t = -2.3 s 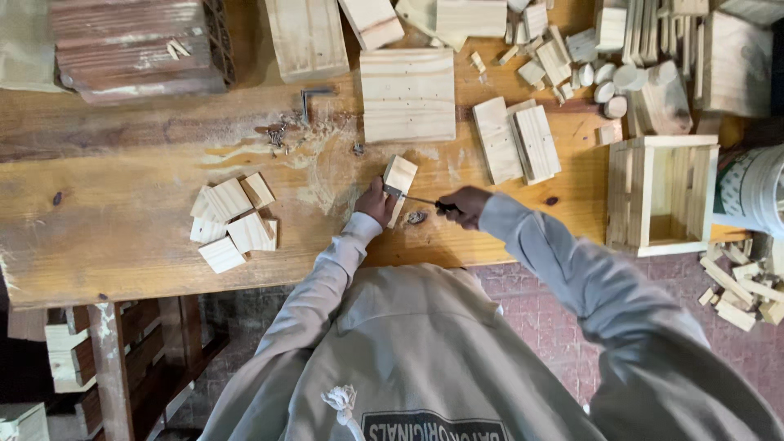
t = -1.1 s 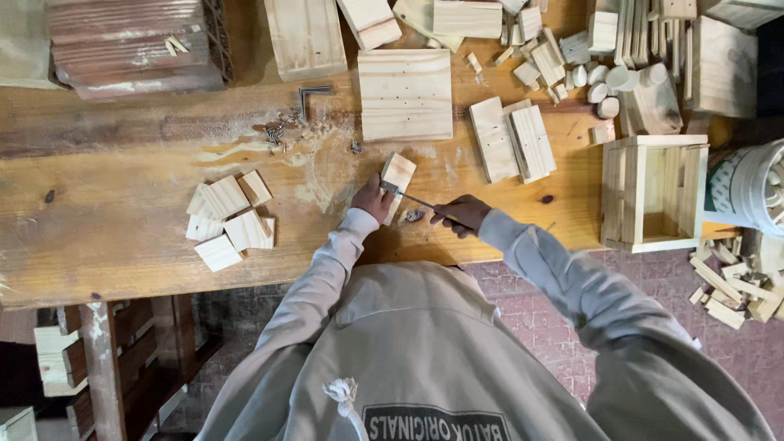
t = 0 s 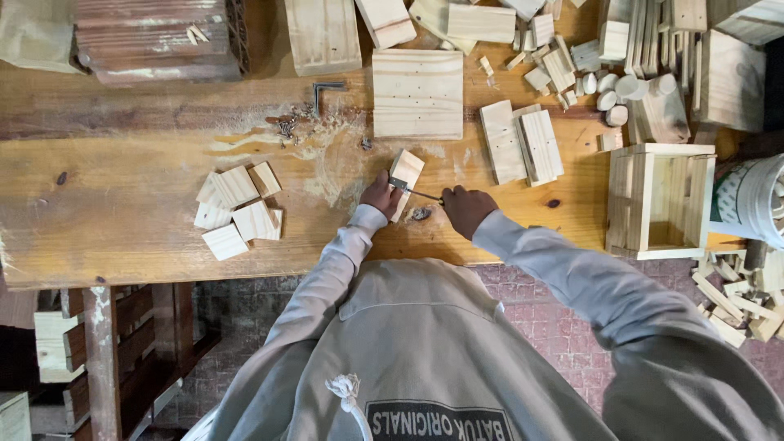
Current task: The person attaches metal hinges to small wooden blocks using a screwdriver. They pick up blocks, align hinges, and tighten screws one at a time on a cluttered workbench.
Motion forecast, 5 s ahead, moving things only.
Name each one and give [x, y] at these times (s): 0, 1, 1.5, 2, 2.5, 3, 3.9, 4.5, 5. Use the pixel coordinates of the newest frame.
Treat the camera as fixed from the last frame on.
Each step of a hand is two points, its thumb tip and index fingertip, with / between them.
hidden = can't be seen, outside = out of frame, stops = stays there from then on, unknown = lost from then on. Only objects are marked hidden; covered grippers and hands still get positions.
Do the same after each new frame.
black and yellow screwdriver: [437, 200] [441, 201] [435, 189] [447, 205] [466, 173] [462, 172] [473, 180] stops
small wooden block: [403, 181] [402, 181] [400, 181] [402, 179] [399, 179] [401, 180] [404, 169] [406, 156] [407, 153]
metal hinge bracket: [398, 183] [396, 182] [397, 183] [394, 178] [393, 183] [395, 179] [403, 168] [403, 152] [407, 148]
left hand: [401, 190]/[389, 183] [400, 189]/[388, 182] [398, 186]/[387, 179] [402, 185]/[389, 176] [407, 189]/[388, 167] [410, 193]/[398, 165] [396, 185]/[398, 157] [397, 173]/[393, 144] [416, 168]/[405, 150]
right hand: [445, 212]/[454, 207] [438, 218]/[451, 206] [438, 190]/[455, 203] [447, 198]/[449, 219] [468, 186]/[478, 184] [461, 187]/[470, 176] [422, 185]/[425, 152] [429, 174]/[432, 147] [465, 167]/[478, 145]

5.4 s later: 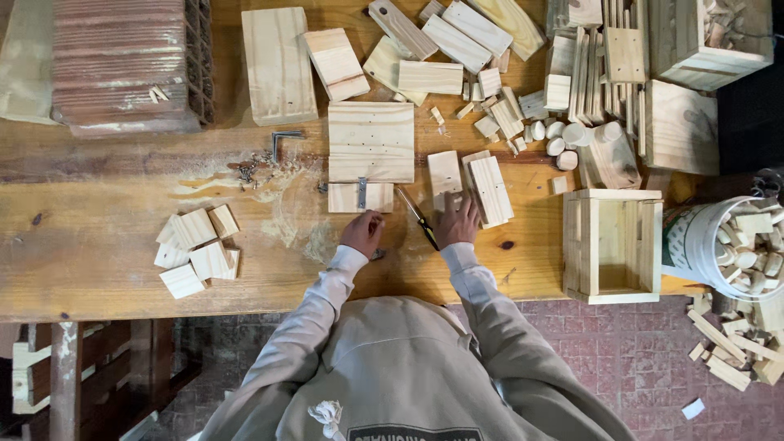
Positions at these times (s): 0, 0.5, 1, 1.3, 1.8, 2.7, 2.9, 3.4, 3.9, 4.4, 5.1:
small wooden block: [446, 183] [429, 184] [350, 237] [347, 232] [349, 233] [348, 232] [349, 232] [350, 232] [350, 232] [349, 232] [359, 232]
left hand: [383, 221]/[380, 218] [355, 222]/[355, 223] [292, 199]/[290, 200] [277, 158]/[269, 167] [280, 183]/[280, 189] [355, 250]/[346, 248] [354, 252]/[345, 246] [354, 251]/[346, 244] [355, 251]/[348, 245] [350, 246]/[346, 243] [270, 178]/[268, 178]
right hand: [437, 215]/[450, 193] [433, 221]/[448, 202] [375, 254]/[363, 241] [367, 248]/[360, 231] [364, 236]/[364, 229] [368, 219]/[362, 215] [366, 218]/[360, 213] [365, 218]/[359, 213] [366, 218]/[360, 213] [368, 228]/[373, 214] [385, 232]/[386, 238]

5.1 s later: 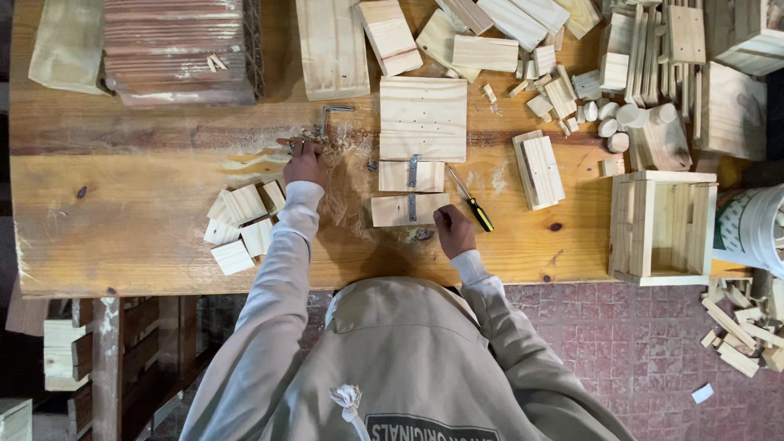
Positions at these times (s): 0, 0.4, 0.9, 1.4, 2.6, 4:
black and yellow screwdriver: [472, 202] [470, 198] [472, 202] [470, 202] [432, 195] [419, 197]
left hand: [321, 153]/[318, 153] [393, 199]/[395, 196] [407, 202]/[407, 200] [408, 200]/[408, 198] [411, 200]/[412, 196] [423, 202]/[419, 190]
right hand: [438, 210]/[437, 216] [469, 198]/[469, 201] [478, 203]/[478, 210] [475, 218]/[492, 208] [443, 197]/[442, 185] [426, 202]/[423, 184]

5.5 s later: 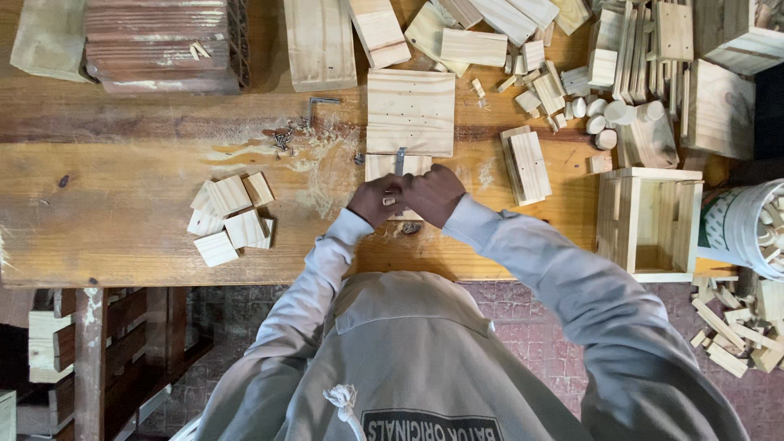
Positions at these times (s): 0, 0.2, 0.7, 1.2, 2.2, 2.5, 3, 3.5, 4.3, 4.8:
black and yellow screwdriver: [399, 196] [402, 197] [407, 199] [412, 201] [418, 220] [433, 202] [416, 183] [426, 168] [433, 180] [429, 183]
small wooden block: [401, 211] [400, 212] [400, 210] [398, 205] [393, 206] [395, 194] [385, 194] [390, 184] [385, 174] [387, 175]
metal hinge bracket: [399, 209] [399, 208] [400, 207] [400, 200] [388, 200] [388, 182] [386, 179] [390, 170] stops
left hand: [408, 204]/[404, 196] [401, 192]/[399, 189] [401, 193]/[398, 187] [403, 211]/[390, 187] [400, 213]/[388, 190] [403, 201]/[383, 184] [393, 198]/[374, 188] [398, 187]/[378, 179] [389, 182]/[374, 171] [389, 178]/[373, 168]
right hand: [413, 191]/[410, 187] [413, 191]/[412, 193] [414, 191]/[415, 197] [430, 209]/[431, 208] [429, 234]/[444, 232] [445, 215]/[447, 203] [436, 174]/[435, 180] [448, 160]/[442, 165] [441, 180]/[453, 191] [447, 186]/[443, 181]

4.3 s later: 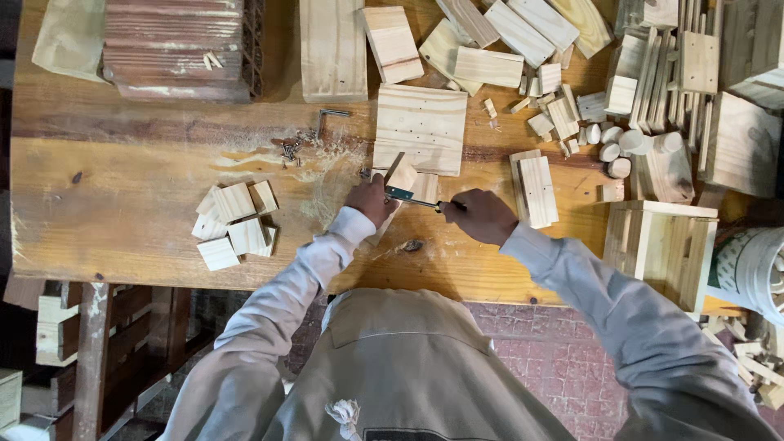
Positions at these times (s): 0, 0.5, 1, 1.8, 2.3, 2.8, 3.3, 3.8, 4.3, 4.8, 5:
black and yellow screwdriver: [437, 206] [432, 210] [436, 216] [434, 211] [438, 216] [429, 218] [431, 229] [430, 219] [428, 229] [432, 231] [425, 226]
small wooden block: [391, 194] [392, 196] [390, 182] [388, 187] [396, 186] [389, 200] [385, 201] [387, 204] [385, 205] [386, 210] [385, 212]
metal hinge bracket: [398, 194] [400, 192] [397, 190] [392, 192] [399, 192] [397, 199] [394, 199] [397, 200] [392, 207] stops
left hand: [394, 202]/[380, 189] [394, 199]/[379, 187] [387, 192]/[377, 180] [390, 197]/[372, 180] [394, 200]/[381, 185] [390, 207]/[376, 193] [387, 204]/[375, 191] [392, 209]/[377, 197] [385, 218]/[373, 208] [392, 216]/[376, 204] [393, 220]/[375, 206]
right hand: [445, 207]/[457, 219] [450, 215]/[446, 210] [438, 211]/[436, 235] [436, 214]/[442, 211] [437, 230]/[444, 230] [443, 218]/[443, 216] [433, 222]/[432, 239] [442, 224]/[445, 218] [430, 231]/[436, 245] [436, 242]/[439, 234] [439, 226]/[437, 220]

